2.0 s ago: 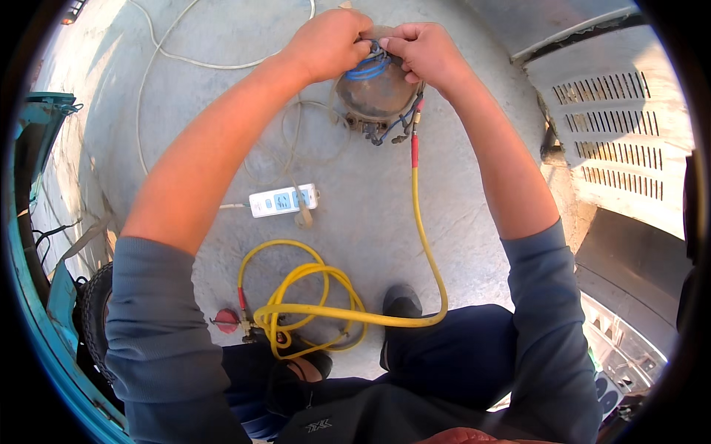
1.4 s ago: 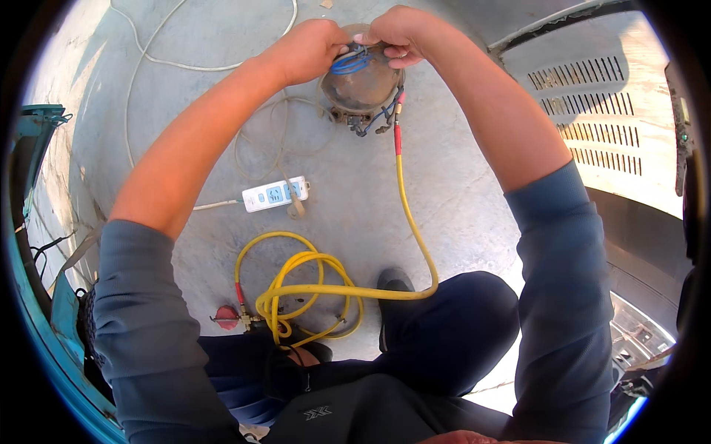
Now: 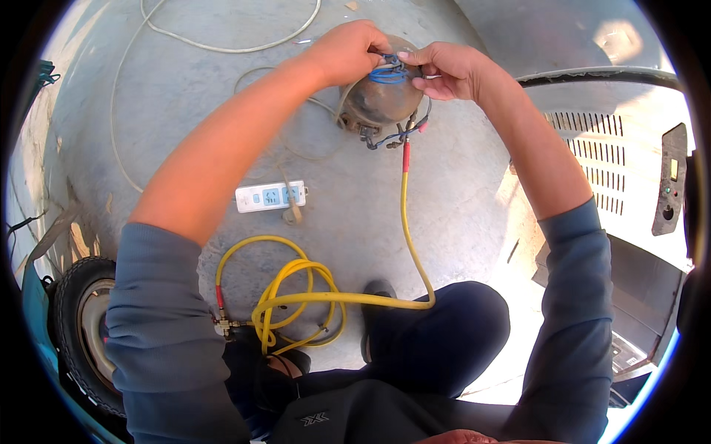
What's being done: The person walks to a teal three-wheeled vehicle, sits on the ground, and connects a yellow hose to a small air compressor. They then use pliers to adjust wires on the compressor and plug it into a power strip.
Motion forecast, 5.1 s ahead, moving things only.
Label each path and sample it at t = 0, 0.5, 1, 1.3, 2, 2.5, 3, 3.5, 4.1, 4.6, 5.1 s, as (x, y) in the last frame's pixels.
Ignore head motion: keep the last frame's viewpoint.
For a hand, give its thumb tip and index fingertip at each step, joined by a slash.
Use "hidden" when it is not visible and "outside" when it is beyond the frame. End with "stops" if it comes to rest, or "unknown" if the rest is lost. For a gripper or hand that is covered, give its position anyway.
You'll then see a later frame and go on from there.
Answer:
left hand: (381, 60)/(385, 56) (375, 59)/(382, 50) (378, 62)/(378, 55) (375, 63)/(371, 59) (370, 60)/(377, 58) (302, 105)/(313, 71) (204, 327)/(202, 314) outside outside outside outside
right hand: (397, 55)/(408, 68) (393, 54)/(408, 70) (385, 54)/(400, 67) (387, 52)/(401, 68) (396, 56)/(411, 63) (349, 174)/(358, 159) (318, 292)/(329, 287) (486, 401)/(484, 390) (550, 376)/(554, 380) (565, 382)/(560, 382) (637, 383)/(625, 386)

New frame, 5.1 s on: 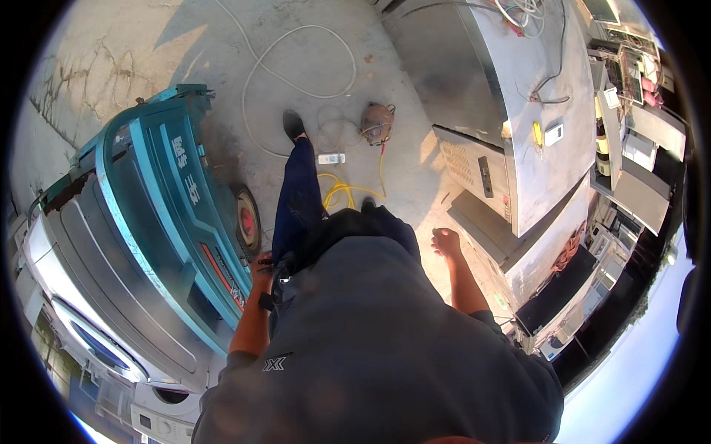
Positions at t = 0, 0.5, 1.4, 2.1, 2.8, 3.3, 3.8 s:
left hand: (270, 259)/(273, 256) (244, 202)/(245, 202) (178, 37)/(181, 39) outside outside outside outside
right hand: (432, 226)/(431, 229) (394, 124)/(396, 130) outside unknown

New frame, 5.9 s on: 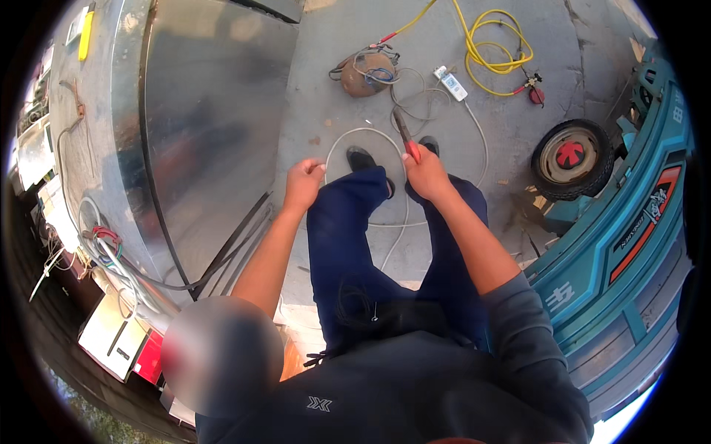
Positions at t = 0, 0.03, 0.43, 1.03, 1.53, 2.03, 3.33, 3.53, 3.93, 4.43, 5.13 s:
red-handled pliers: (408, 138) (405, 132) (380, 97) (371, 70) (366, 76) (360, 80) (363, 102) (361, 96) (358, 94) (354, 95) (352, 96)
left hand: (320, 176)/(320, 173) (326, 155)/(326, 152) (372, 87)/(359, 75) (376, 79)/(368, 77) (379, 78)/(369, 73) (379, 77)/(369, 74) (362, 70)/(365, 64) (361, 70)/(362, 67) (359, 68)/(360, 66) (365, 68)/(370, 64) (370, 66)/(374, 63)
right hand: (405, 154)/(409, 151) (400, 147)/(404, 145) (389, 115)/(392, 121) (406, 63)/(393, 51) (404, 67)/(388, 54) (395, 66)/(391, 54) (378, 105)/(376, 109) (376, 96)/(367, 105) (377, 91)/(367, 103) stops

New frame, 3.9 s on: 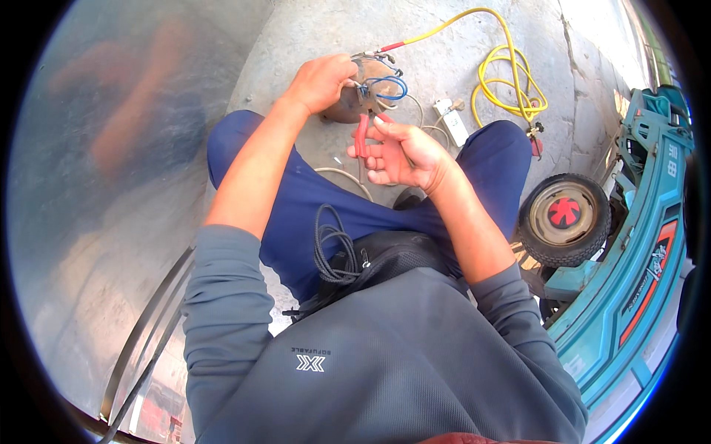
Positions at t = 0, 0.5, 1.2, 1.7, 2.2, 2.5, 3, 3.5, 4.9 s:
red-handled pliers: (370, 118) (372, 116) (375, 116) (382, 106) (377, 109) (378, 110) (376, 114) (373, 110) (381, 137)
left hand: (346, 81)/(348, 77) (355, 83)/(363, 78) (361, 81)/(366, 78) (363, 80)/(369, 76) (367, 81)/(373, 77) (368, 82)/(372, 77) (367, 82)/(371, 76) (368, 81)/(374, 76) (361, 80)/(368, 77)
right hand: (378, 118)/(355, 135) (382, 124)/(361, 130) (387, 124)/(365, 130) (395, 117)/(389, 133) (393, 119)/(379, 127) (391, 126)/(378, 117) (381, 135)/(379, 120) (389, 118)/(379, 120) (391, 166)/(377, 161)

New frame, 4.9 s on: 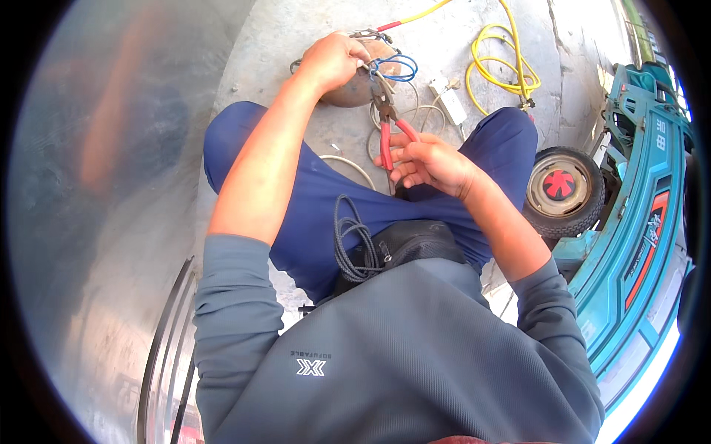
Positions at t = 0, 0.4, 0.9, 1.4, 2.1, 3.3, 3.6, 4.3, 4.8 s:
red-handled pliers: (388, 120) (379, 104) (377, 103) (373, 104) (368, 108) (368, 153) (384, 140) (365, 156) (360, 160)
left hand: (358, 62)/(365, 59) (355, 62)/(363, 60) (354, 61)/(363, 59) (352, 61)/(364, 60) (367, 58)/(363, 62) (349, 63)/(355, 61) (326, 36)/(332, 28) (328, 32)/(332, 33) (346, 33)/(344, 26)
right hand: (401, 150)/(383, 146) (386, 129)/(360, 124) (385, 131)/(357, 110) (375, 137)/(353, 115) (366, 139)/(349, 124) (376, 181)/(377, 178) (391, 163)/(391, 158) (373, 174)/(366, 166) (371, 185)/(361, 169)

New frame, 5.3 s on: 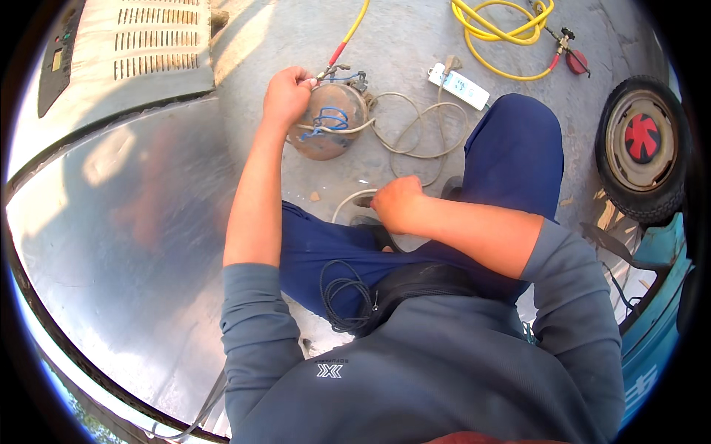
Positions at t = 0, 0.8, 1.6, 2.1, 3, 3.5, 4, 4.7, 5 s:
red-handled pliers: (371, 201) (371, 185) stops
beige power plug with cord: (452, 62) (452, 62) (452, 62) (452, 62) (452, 62) (461, 72) (472, 89) stops
left hand: (313, 82)/(312, 79) (326, 144)/(295, 120) (328, 144)/(299, 118) (322, 146)/(293, 120) (322, 145)/(285, 127) (424, 132)/(400, 98) (421, 108)/(391, 81) (438, 184)/(431, 167) (437, 187)/(433, 163)
right hand: (395, 217)/(388, 207) (367, 81)/(374, 84) (363, 82)/(371, 91) (378, 86)/(366, 83) (392, 64)/(396, 68) (445, 64)/(471, 61) (467, 67)/(481, 73) (472, 88)/(479, 95) (467, 86)/(473, 96)

